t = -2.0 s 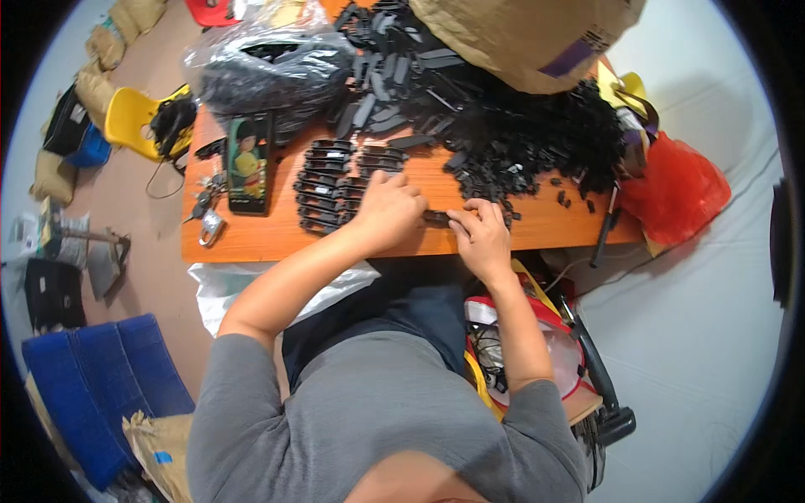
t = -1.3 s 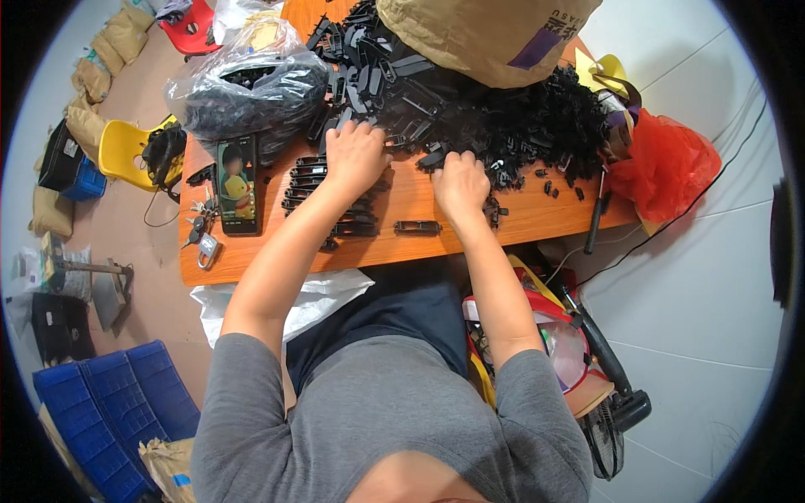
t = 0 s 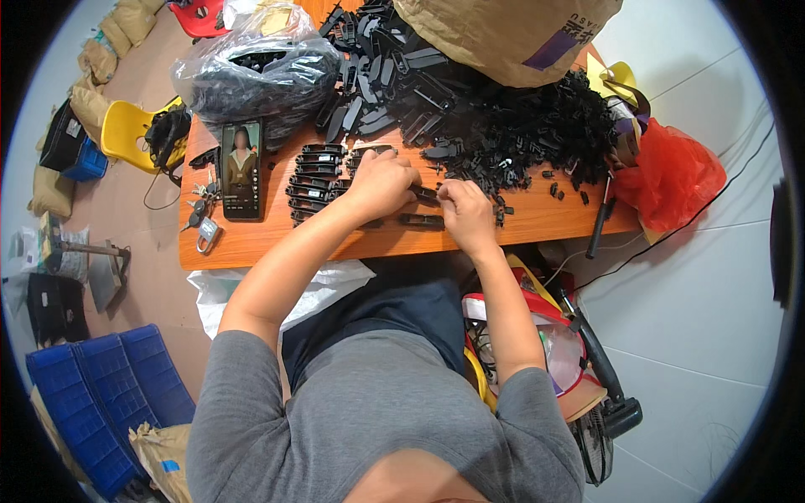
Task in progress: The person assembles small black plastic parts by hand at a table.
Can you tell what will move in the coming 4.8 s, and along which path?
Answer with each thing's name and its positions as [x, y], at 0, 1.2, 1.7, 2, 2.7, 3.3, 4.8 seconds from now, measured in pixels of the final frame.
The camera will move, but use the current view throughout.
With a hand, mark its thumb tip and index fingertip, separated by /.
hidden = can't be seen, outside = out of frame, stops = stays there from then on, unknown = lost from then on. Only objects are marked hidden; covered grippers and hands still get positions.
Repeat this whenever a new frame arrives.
black oblong plastic housing: [425, 194] [416, 191] [421, 193] [428, 213] [421, 215] stops
left hand: [408, 199]/[411, 185] [407, 196]/[409, 184] [406, 193]/[410, 182] [410, 202]/[411, 194] [431, 149]/[433, 144] [432, 189]/[432, 174] [416, 200]/[415, 185]
right hand: [441, 197]/[442, 190] [427, 204]/[425, 193] [430, 194]/[431, 190] [483, 194]/[483, 186] [463, 193]/[465, 191] [475, 182]/[476, 167] [437, 199]/[437, 193]

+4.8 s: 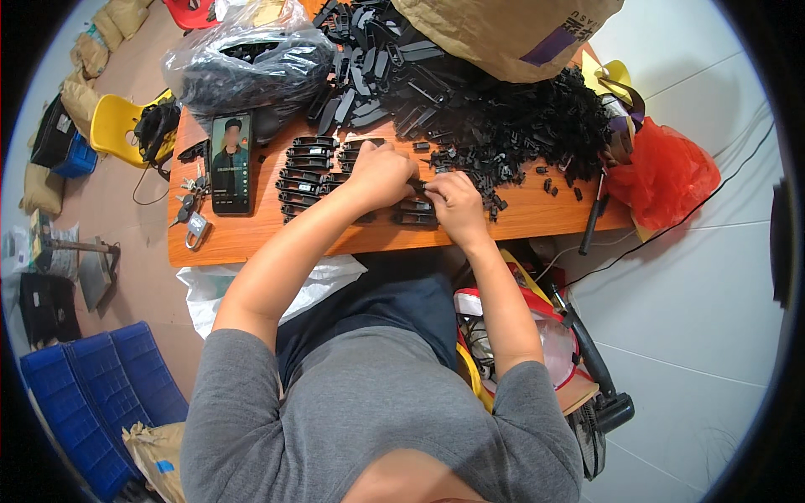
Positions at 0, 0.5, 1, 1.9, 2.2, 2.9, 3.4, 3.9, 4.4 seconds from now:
black oblong plastic housing: hidden hidden hidden [418, 138] [422, 178] [411, 181] [419, 183] [408, 195] [408, 195]
left hand: [408, 194]/[407, 179] [403, 192]/[405, 180] [403, 133]/[400, 127] [415, 148]/[418, 125] [409, 183]/[414, 163] [403, 186]/[416, 150] [400, 186]/[421, 162] [408, 134]/[393, 122] [406, 143]/[407, 131]
right hand: [430, 194]/[431, 188] [430, 193]/[429, 188] [427, 148]/[428, 142] [449, 158]/[451, 151] [443, 180]/[444, 174] [424, 188]/[424, 182] [448, 164]/[445, 161] [425, 146]/[428, 138] [449, 161]/[451, 152]

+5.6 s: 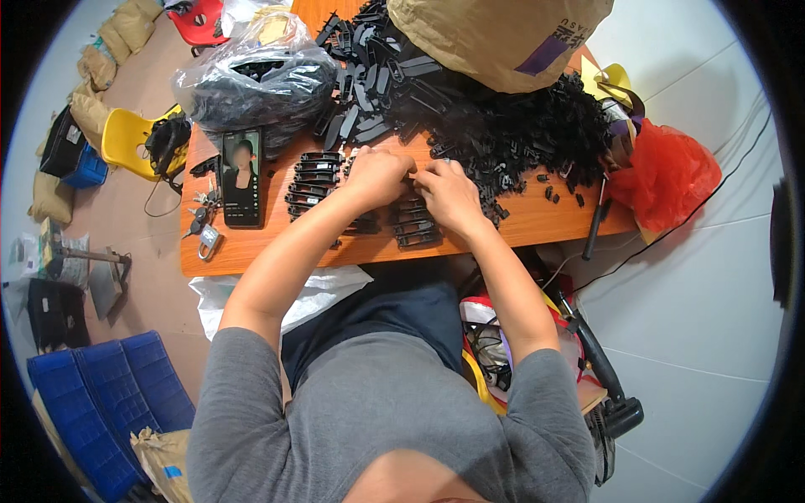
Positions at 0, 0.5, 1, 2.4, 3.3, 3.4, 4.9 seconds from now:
black oblong plastic housing: hidden hidden [388, 139] [413, 173] [405, 182] stops
left hand: [403, 187]/[406, 172] [371, 131]/[372, 129] [377, 130]/[375, 120] [402, 182]/[404, 167] [363, 150]/[358, 139] [363, 140]/[356, 133] [397, 168]/[410, 137]
right hand: [425, 188]/[419, 182] [447, 185]/[449, 182] [448, 176]/[448, 166] [430, 181]/[427, 178] [467, 191]/[466, 185] [467, 192]/[466, 186] [420, 166]/[419, 160]

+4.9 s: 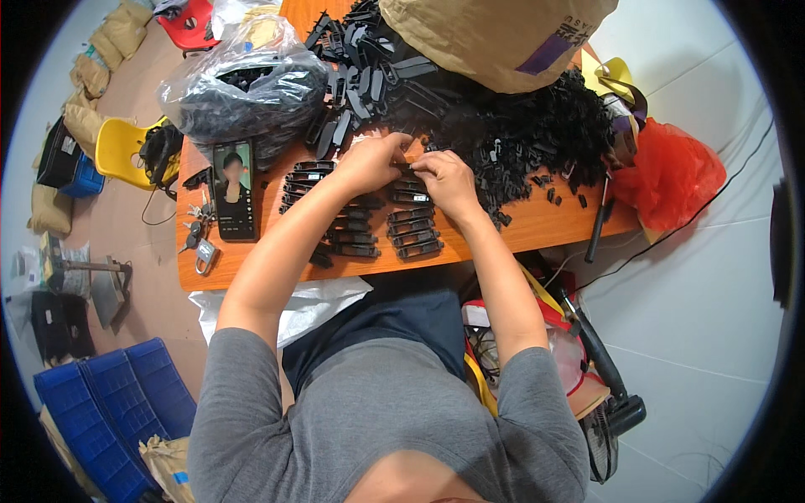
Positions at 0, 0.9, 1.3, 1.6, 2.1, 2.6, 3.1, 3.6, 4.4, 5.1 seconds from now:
black oblong plastic housing: hidden hidden hidden [363, 125] [365, 128] [365, 132] [366, 163] [364, 166] [357, 167] [357, 167]
left hand: [396, 174]/[408, 141] [355, 130]/[347, 123] [338, 126]/[334, 118] [361, 134]/[365, 115] [369, 147]/[367, 112] [364, 141]/[372, 120] [346, 171]/[350, 157] [349, 170]/[354, 158] [352, 108]/[359, 104] [404, 162]/[405, 152]
right hand: [419, 172]/[417, 166] [482, 220]/[482, 211] [484, 229]/[484, 217] [477, 215]/[474, 206] [472, 227]/[470, 215] [453, 237]/[460, 231] [388, 167]/[387, 161] [378, 169]/[373, 165] [471, 204]/[468, 196] [442, 175]/[442, 168]

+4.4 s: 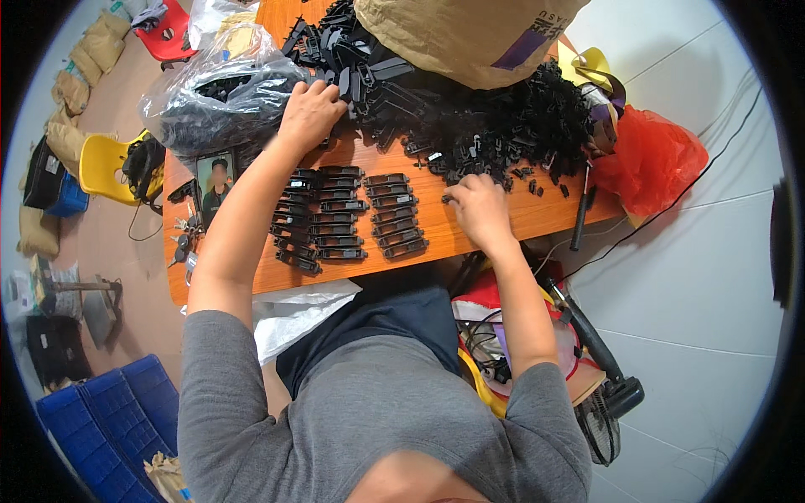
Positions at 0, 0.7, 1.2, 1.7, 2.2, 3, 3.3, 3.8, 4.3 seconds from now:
left hand: [332, 113]/[340, 109] [387, 164]/[387, 154] [373, 175]/[376, 167] [361, 171]/[361, 157] [319, 283]/[303, 204] [395, 266]/[360, 200] [331, 243]/[296, 182] [307, 196]/[283, 160] [274, 194]/[279, 163]
right hand: [454, 201]/[451, 194] [425, 174]/[424, 168] [404, 171]/[403, 168] [414, 179]/[407, 170] [385, 240]/[411, 190] [368, 206]/[397, 168] unknown

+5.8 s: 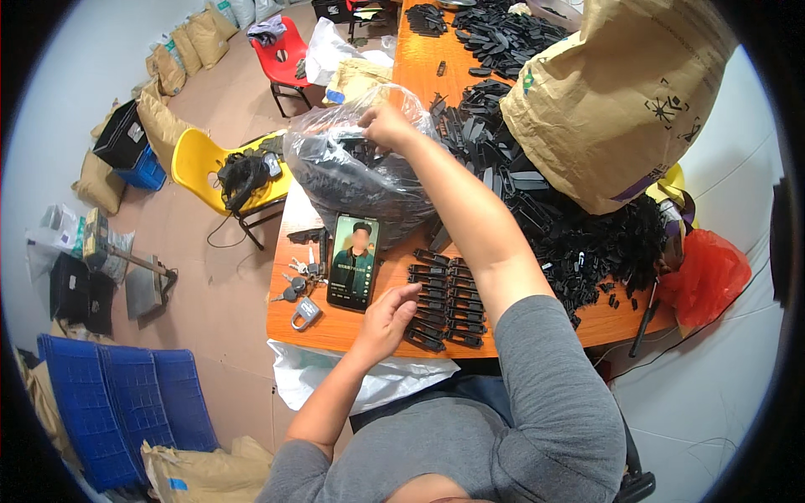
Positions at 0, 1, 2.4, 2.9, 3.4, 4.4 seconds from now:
handful of small black plastic pieces: hidden [453, 243] [442, 289] [465, 293] [465, 292] [457, 292]
left hand: [413, 302]/[417, 288] [432, 215]/[456, 216] [433, 265]/[455, 259] [462, 266]/[481, 265] [459, 265]/[484, 263] [449, 266]/[473, 259]
right hand: [364, 137]/[357, 129] [465, 227]/[461, 218] [503, 258]/[511, 253] [486, 284]/[478, 276] [505, 271]/[505, 269] [480, 298]/[481, 289]

